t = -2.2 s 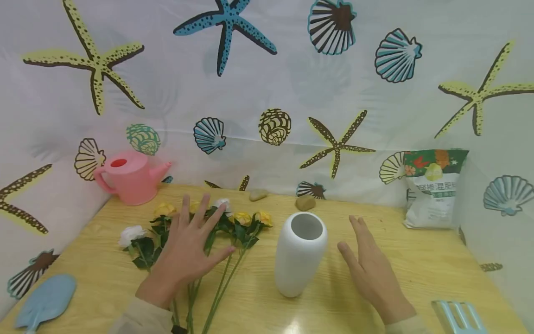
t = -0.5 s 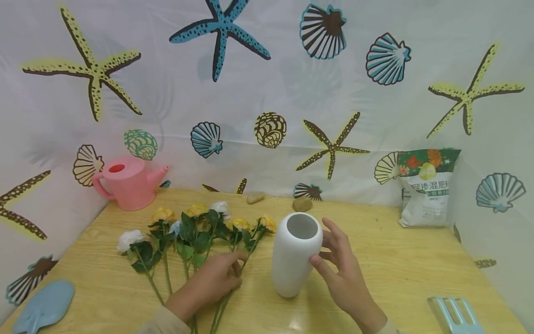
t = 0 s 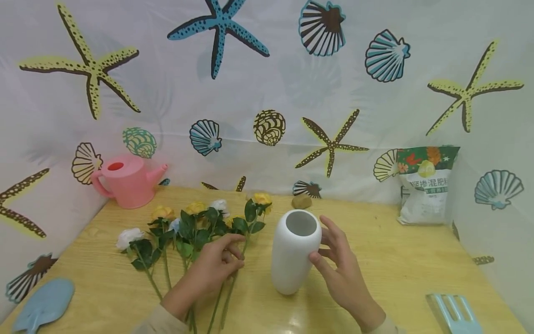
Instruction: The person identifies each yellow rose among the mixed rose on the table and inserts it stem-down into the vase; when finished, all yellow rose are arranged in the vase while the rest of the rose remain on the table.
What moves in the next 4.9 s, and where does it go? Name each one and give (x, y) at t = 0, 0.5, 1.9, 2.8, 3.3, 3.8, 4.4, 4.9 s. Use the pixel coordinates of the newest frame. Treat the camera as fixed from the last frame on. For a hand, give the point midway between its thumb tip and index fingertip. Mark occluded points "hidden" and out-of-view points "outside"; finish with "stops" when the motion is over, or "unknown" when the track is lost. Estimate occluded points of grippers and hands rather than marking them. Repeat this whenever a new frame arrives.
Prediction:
yellow rose: (245, 243) (231, 198) (217, 166) (259, 171) (262, 185) (267, 186) (269, 187) (281, 188)
left hand: (240, 245) (230, 211) (242, 186) (269, 196) (277, 203) (276, 206) (276, 206) (279, 210)

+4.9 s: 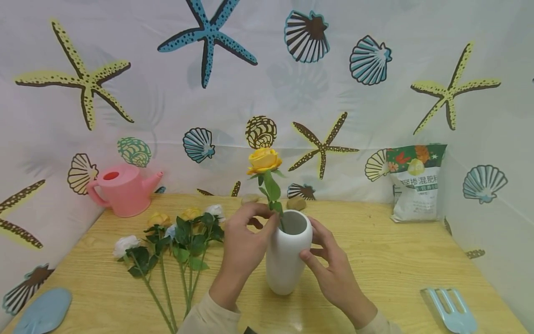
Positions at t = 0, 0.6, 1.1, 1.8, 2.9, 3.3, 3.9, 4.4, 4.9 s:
yellow rose: (273, 190) (279, 195) (293, 211) stops
yellow rose: hidden hidden hidden (227, 257) (227, 257) (225, 255) (227, 238) (213, 193) (185, 182)
left hand: (270, 211) (273, 215) (271, 216) (233, 207) (221, 261) (217, 259) (226, 229) (213, 193) (196, 185)

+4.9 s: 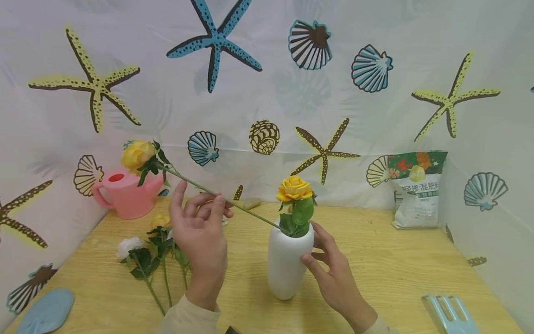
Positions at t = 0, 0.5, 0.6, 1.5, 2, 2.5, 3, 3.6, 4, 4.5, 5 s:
yellow rose: (192, 183) (217, 182) (225, 180) (262, 186) (260, 190) (269, 196) (277, 208) (281, 211) stops
left hand: (202, 187) (227, 190) (234, 190) (266, 200) (261, 200) (267, 203) (270, 207) (271, 211) (272, 213) (262, 220) (218, 224)

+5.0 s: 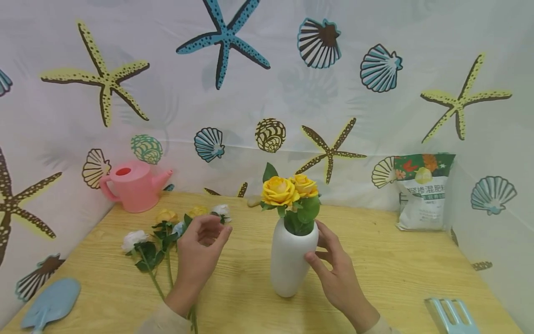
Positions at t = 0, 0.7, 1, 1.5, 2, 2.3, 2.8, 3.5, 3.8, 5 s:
yellow rose: (197, 219) (197, 219) (196, 242) (197, 243) (197, 237) (205, 217) (204, 175) (206, 167) (230, 173) (266, 205)
left hand: (223, 220) (200, 245) (197, 249) (196, 251) (197, 236) (203, 222) (210, 195) (229, 188) (247, 194) (271, 214)

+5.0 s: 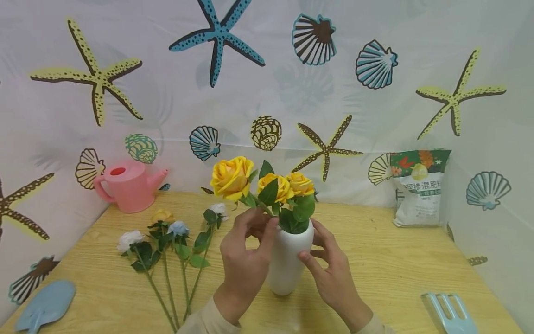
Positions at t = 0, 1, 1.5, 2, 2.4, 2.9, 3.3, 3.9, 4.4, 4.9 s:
yellow rose: (164, 249) (164, 249) (164, 249) (164, 249) (164, 249) (164, 249) (164, 249) (163, 256) (169, 226) (191, 190)
left hand: (266, 213) (269, 216) (266, 217) (261, 219) (213, 219) (164, 236) (165, 243) (164, 245) (169, 219) (192, 200)

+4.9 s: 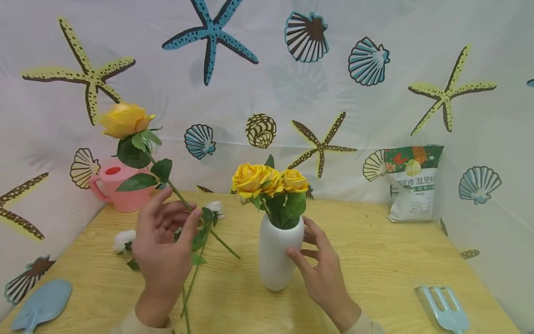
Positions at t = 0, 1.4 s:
yellow rose: (167, 181) (241, 181)
left hand: (185, 197) (250, 201)

